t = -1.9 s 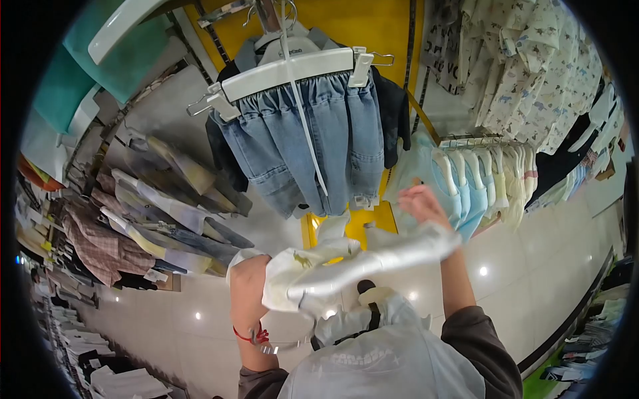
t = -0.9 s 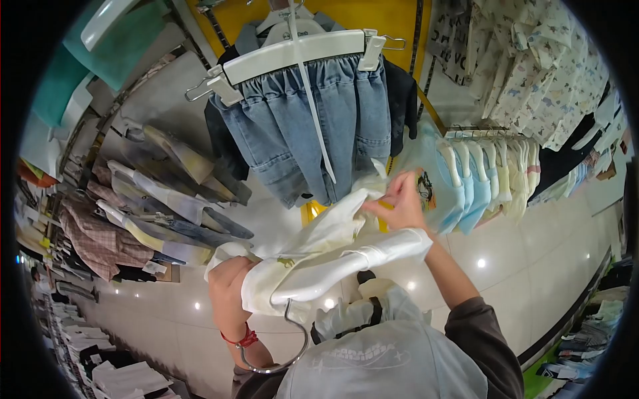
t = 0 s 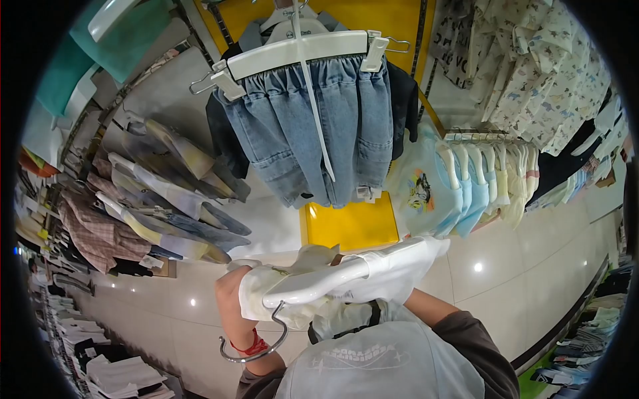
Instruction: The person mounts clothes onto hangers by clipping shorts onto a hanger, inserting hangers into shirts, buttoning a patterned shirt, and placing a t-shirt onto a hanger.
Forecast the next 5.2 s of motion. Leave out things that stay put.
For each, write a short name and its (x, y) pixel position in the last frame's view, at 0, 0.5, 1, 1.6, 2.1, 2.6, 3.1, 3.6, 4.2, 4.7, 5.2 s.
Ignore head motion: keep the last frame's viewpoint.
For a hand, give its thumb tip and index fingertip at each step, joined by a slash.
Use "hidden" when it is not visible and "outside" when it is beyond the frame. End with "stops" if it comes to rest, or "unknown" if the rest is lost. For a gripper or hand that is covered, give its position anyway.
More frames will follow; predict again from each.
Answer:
cream patterned shirt over white t-shirt on hanger: (315, 279) (314, 233) (305, 236) (313, 218) (343, 231) (335, 213) (358, 216) (348, 202) (338, 213) (339, 217) (338, 227)
left hand: (275, 291)/(260, 277) (254, 279)/(246, 269) (236, 273)/(223, 253) (244, 271)/(231, 254) (303, 262)/(300, 250) (279, 245)/(272, 234) (299, 247)/(294, 239) (282, 227)/(274, 216) (271, 232)/(265, 219) (277, 247)/(268, 231) (278, 257)/(272, 241)
right hand: (335, 292)/(328, 290) (388, 180)/(385, 188) (380, 211)/(379, 193) (394, 174)/(400, 159) (378, 216)/(382, 198) (386, 240)/(389, 222) (406, 168)/(415, 164) (363, 273)/(360, 255) (424, 208)/(424, 189) (409, 216)/(409, 196) (401, 236)/(409, 194)

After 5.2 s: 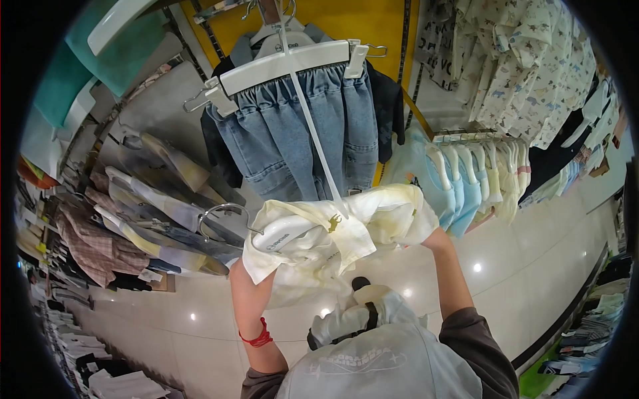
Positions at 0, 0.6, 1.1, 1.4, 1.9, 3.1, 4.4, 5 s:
cream patterned shirt over white t-shirt on hanger: (332, 231) (335, 232) (341, 235) (345, 237) (335, 224) (336, 222) (339, 230) (346, 234)
left hand: (275, 262)/(268, 248) (271, 261)/(262, 248) (275, 265)/(266, 253) (278, 266)/(270, 249) (298, 259)/(287, 238) (302, 251)/(292, 227) (315, 257)/(344, 229) (335, 251)/(339, 235)
right hand: (394, 238)/(400, 197) (401, 237)/(403, 210) (420, 210)/(421, 189) (431, 205)/(428, 190) (398, 218)/(406, 204) (360, 248)/(379, 222) (357, 227)/(356, 220) (362, 243)/(361, 236)

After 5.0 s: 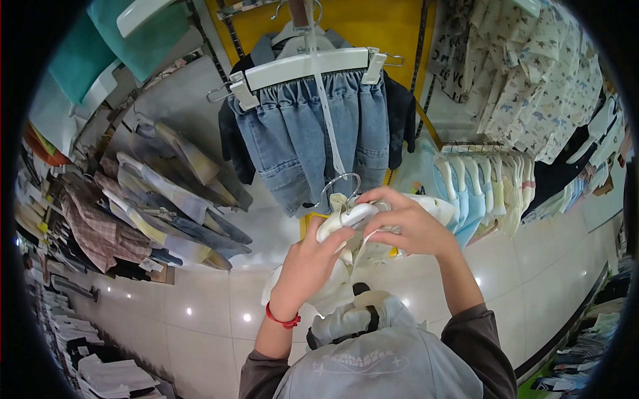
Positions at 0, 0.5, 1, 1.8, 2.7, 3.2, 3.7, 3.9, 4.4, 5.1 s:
cream patterned shirt over white t-shirt on hanger: (354, 231) (359, 232) (357, 224) (356, 220) (358, 217) stops
left hand: (342, 249)/(348, 232) (340, 248)/(332, 238) (348, 246)/(342, 236) (338, 244)/(338, 233) (342, 245)/(342, 234) (339, 243)/(342, 235) (343, 243)/(344, 235) (343, 243)/(345, 236) (347, 244)/(348, 236) (360, 255)/(352, 243)
right hand: (369, 241)/(369, 235) (368, 245)/(366, 239) (354, 253)/(356, 248) (358, 238)/(354, 228) (355, 244)/(357, 236) (359, 239)/(355, 230) (358, 247)/(360, 233) (363, 246)/(361, 235) (363, 247)/(365, 238) (368, 243)/(374, 228)

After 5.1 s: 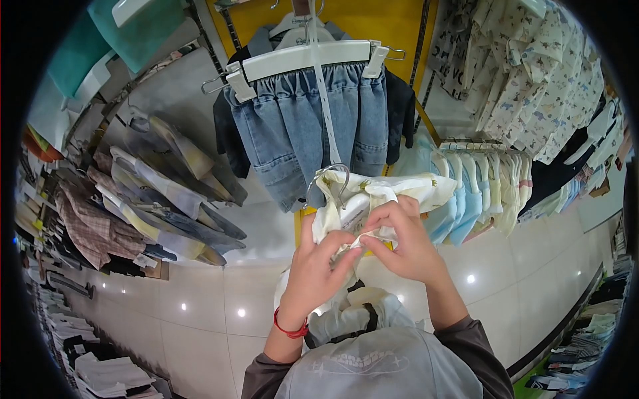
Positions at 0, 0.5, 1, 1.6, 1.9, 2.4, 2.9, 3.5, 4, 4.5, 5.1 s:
cream patterned shirt over white t-shirt on hanger: (359, 211) (359, 231) (348, 234) (345, 234) (336, 224) (346, 179) (333, 169) (359, 216) (325, 230) (310, 222) (307, 234)
blue denim shorts on white clip hanger: (313, 126) (313, 126) (313, 126) (313, 126) (313, 126) (313, 126) (313, 126) (313, 126) (313, 126) (310, 118) (345, 116)
left hand: (358, 253)/(350, 240) (364, 265)/(353, 256) (331, 261)/(335, 245) (314, 250)/(305, 221) (295, 237)/(275, 212) (290, 242)/(282, 230) (276, 232)/(286, 224) (295, 238)/(258, 224) (290, 230)/(273, 210) (267, 229)/(248, 216) (265, 238)/(240, 223)
right hand: (367, 240)/(373, 225) (384, 216)/(396, 194) (381, 214)/(380, 189) (347, 227)/(353, 205) (351, 210)/(353, 198) (407, 101)/(403, 105) (415, 99)/(412, 100) (367, 196)/(377, 174) (346, 64)/(355, 31) (307, 62)/(324, 47) (359, 45)/(375, 31)

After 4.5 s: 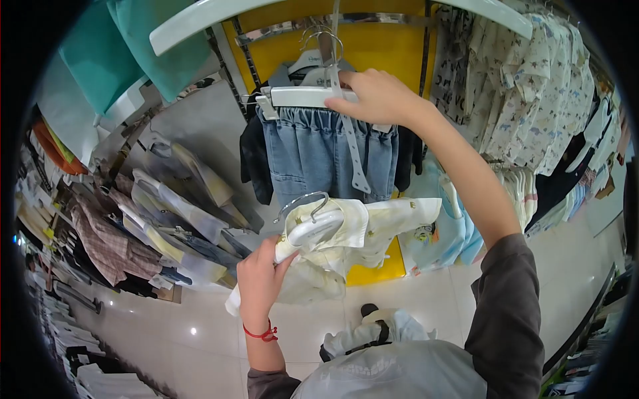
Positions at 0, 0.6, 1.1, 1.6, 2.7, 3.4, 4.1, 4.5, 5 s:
cream patterned shirt over white t-shirt on hanger: (334, 244) (331, 256) (350, 266) (370, 297) (365, 306) (352, 293) (344, 283) (359, 302) (351, 300)
blue denim shorts on white clip hanger: (329, 152) (361, 150) (369, 192) (360, 242) (362, 247) (378, 229) (381, 245) (374, 250) (364, 256)
left hand: (295, 252)/(278, 239) (294, 260)/(271, 246) (324, 272)/(300, 254) (352, 293)/(334, 273) (348, 301)/(330, 282) (333, 289)/(316, 274) (330, 290)/(311, 276) (351, 301)/(331, 286) (343, 303)/(326, 290)
right hand: (330, 103)/(342, 89) (374, 90)/(386, 74) (398, 164)/(404, 142) (397, 228)/(400, 220) (406, 234)/(371, 225) (426, 217)/(398, 197) (400, 263)/(388, 244) (377, 277)/(368, 275) (381, 285)/(366, 286)

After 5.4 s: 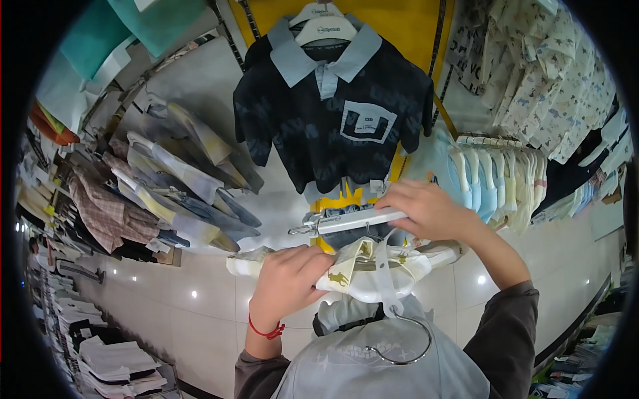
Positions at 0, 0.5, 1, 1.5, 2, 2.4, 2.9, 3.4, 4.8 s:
cream patterned shirt over white t-shirt on hanger: (354, 269) (360, 268) (362, 259) (341, 203) (339, 112) (335, 115) (328, 126) (335, 131) (334, 131)
blue denim shorts on white clip hanger: (351, 225) (356, 209) (358, 240) (360, 281) (372, 170) (359, 170) (345, 196) stops
left hand: (333, 279)/(327, 263) (337, 278)/(354, 254) (331, 266)/(339, 247) (309, 171)/(298, 147) (321, 52)/(302, 38) (290, 63)/(274, 47) (291, 176)/(285, 172) (352, 126)/(332, 114) (315, 202)/(314, 196)
right hand: (396, 224)/(385, 208) (408, 213)/(395, 201) (390, 248)/(374, 241) (409, 189)/(407, 162) (412, 74)/(417, 59) (403, 77)/(409, 62) (385, 154)/(383, 153) (398, 157)/(394, 158) (365, 188)/(356, 188)

